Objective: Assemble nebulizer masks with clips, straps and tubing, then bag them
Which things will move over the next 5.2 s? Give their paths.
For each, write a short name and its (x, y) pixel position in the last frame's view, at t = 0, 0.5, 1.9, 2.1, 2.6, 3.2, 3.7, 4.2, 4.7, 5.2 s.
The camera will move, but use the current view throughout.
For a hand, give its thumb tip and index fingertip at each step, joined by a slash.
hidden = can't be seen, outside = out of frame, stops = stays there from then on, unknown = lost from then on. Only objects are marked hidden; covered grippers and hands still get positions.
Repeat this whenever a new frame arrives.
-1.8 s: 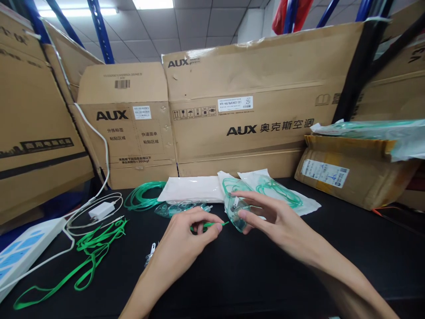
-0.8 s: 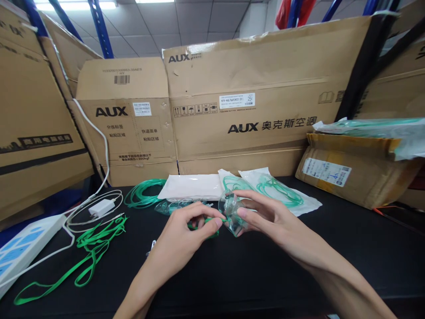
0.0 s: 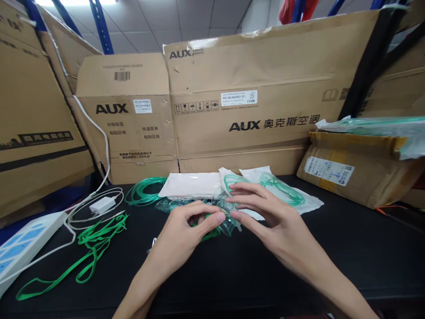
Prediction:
clear green nebulizer mask: (226, 215) (223, 214) (211, 215) (212, 214) (214, 218) (231, 222) (231, 224) (232, 223) stops
green elastic strap: (210, 230) (212, 220) (227, 205) (226, 206) (217, 219) (206, 242) (213, 240) (214, 240) (208, 235) (206, 236)
left hand: (223, 214)/(227, 218) (226, 218)/(223, 200) (213, 213)/(216, 208) (215, 214)/(218, 209) (218, 217)/(222, 212) (202, 210)/(207, 209) (203, 236)/(213, 240) (212, 242)/(216, 245) (210, 216)/(215, 217) (210, 212)/(214, 216)
right hand: (232, 211)/(224, 204) (233, 210)/(229, 216) (271, 188)/(268, 188) (259, 190)/(258, 192) (237, 221)/(238, 230) (224, 223)/(217, 208) (225, 227)/(221, 210) (226, 225)/(223, 211) (232, 221)/(232, 207) (230, 230)/(229, 210)

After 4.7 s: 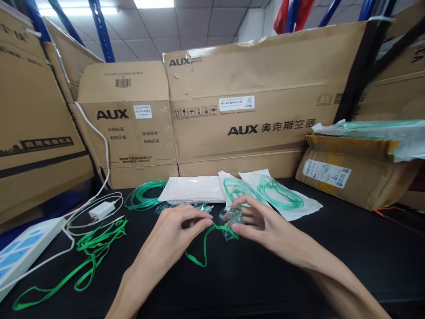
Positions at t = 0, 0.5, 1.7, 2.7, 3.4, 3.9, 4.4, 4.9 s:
clear green nebulizer mask: (232, 222) (232, 224) (228, 233) (221, 227) (207, 223) (208, 233) (214, 214) (235, 202)
green elastic strap: (207, 239) (206, 240) (209, 235) (212, 220) (215, 212) (211, 221) (209, 207) (223, 223)
left hand: (209, 220)/(214, 221) (209, 216)/(213, 220) (217, 222)/(220, 218) (218, 228)/(220, 218) (207, 224)/(209, 215) (215, 219)/(209, 223) (207, 204)/(207, 184) (211, 227)/(217, 194)
right hand: (231, 224)/(231, 211) (229, 233)/(228, 213) (223, 217)/(218, 222) (235, 213)/(233, 219) (256, 198)/(254, 203) (250, 205)/(250, 209) (222, 215)/(223, 211) (233, 202)/(235, 196)

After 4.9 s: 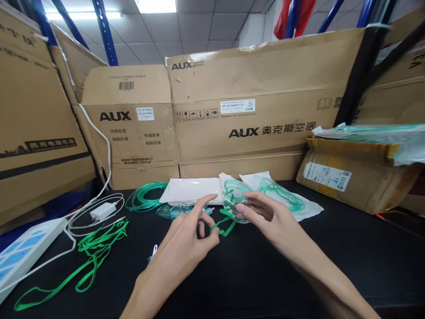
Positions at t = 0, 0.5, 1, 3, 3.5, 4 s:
clear green nebulizer mask: (236, 205) (245, 240) (246, 248) (242, 258) stops
green elastic strap: (224, 225) (223, 244) (225, 249) (270, 250) stops
coil of green tubing: (147, 196) (147, 196) (147, 196) (138, 180) (147, 153) (216, 252)
left hand: (213, 229)/(218, 196) (213, 249)/(213, 237) (219, 237)/(221, 241) (138, 177)/(134, 185) (149, 163)/(144, 168) (218, 289)/(218, 282)
right hand: (235, 204)/(237, 199) (241, 241)/(233, 230) (241, 249)/(234, 237) unknown

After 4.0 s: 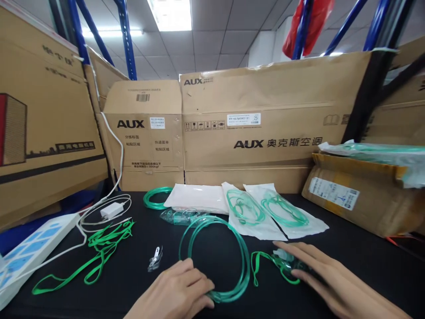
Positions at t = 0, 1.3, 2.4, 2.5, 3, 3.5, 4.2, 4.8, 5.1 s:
clear green nebulizer mask: (292, 261) (292, 261) (296, 262) (300, 258) (253, 248) (233, 250) (237, 250) (230, 254) (232, 247)
green elastic strap: (269, 264) (269, 264) (269, 264) (268, 260) (259, 284) (247, 283) (233, 270) (230, 275) (231, 266)
coil of green tubing: (214, 259) (208, 277) (212, 275) (210, 272) (212, 271) (206, 270) stops
left hand: (214, 296)/(215, 290) (179, 276)/(188, 272) (214, 318)/(219, 306) (202, 311)/(208, 306) (210, 251)/(214, 243) (208, 246)/(212, 242) (210, 245)/(215, 239) (207, 248)/(211, 249) (209, 245)/(212, 249)
right hand: (292, 267)/(276, 244) (225, 308)/(212, 289) (284, 256)/(281, 243) (284, 254)/(280, 243) (234, 259)/(233, 239) (224, 259)/(221, 255) (224, 253)/(221, 242) (219, 262)/(223, 250) (225, 253)/(222, 235)

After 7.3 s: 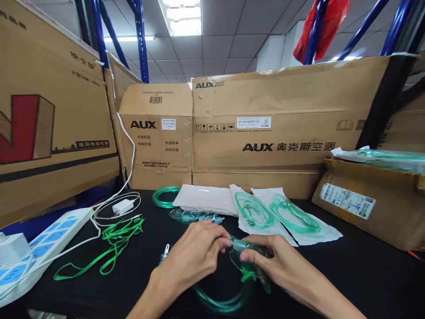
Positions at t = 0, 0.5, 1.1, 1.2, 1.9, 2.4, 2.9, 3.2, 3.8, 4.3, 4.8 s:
clear green nebulizer mask: (247, 253) (247, 245) (246, 247) (245, 245) (251, 256) (251, 255) (253, 253) (251, 255) (253, 254) (252, 247) (251, 242)
green elastic strap: (251, 276) hidden hidden hidden (252, 277) (255, 275) (261, 283) (259, 286) (260, 284) (255, 268) (246, 226)
left hand: (222, 239)/(230, 247) (227, 243)/(230, 250) (229, 247)/(228, 264) (228, 245)/(229, 260) (227, 245)/(234, 257) (230, 243)/(235, 243) (231, 241)/(236, 240) (233, 242)/(236, 245) (230, 240)/(238, 245) (231, 240)/(237, 244) (235, 247)/(231, 272)
right hand: (237, 249)/(239, 259) (239, 249)/(231, 239) (237, 252)/(231, 244) (236, 253)/(230, 242) (236, 252)/(241, 263) (241, 249)/(243, 247) (247, 240)/(244, 241) (245, 244)/(241, 239) (244, 244)/(249, 255) (241, 249)/(239, 242) (250, 250)/(236, 230)

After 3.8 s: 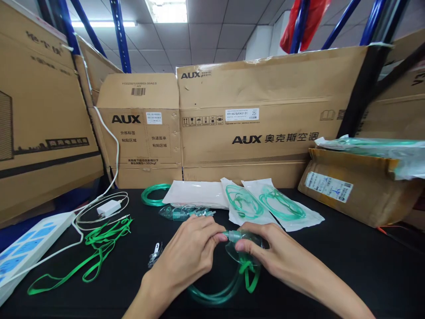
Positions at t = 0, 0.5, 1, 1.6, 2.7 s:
clear green nebulizer mask: (242, 245) (241, 238) (240, 233) (236, 234) (240, 243)
green elastic strap: (249, 274) (244, 258) (235, 218) (227, 220) (241, 263)
left hand: (219, 234)/(228, 237) (220, 234)/(226, 237) (224, 240)/(221, 265) (219, 237)/(223, 250) (214, 235)/(221, 252)
right hand: (233, 237)/(239, 246) (231, 242)/(229, 235) (239, 241)/(225, 223) (236, 238)/(224, 224) (230, 243)/(234, 253)

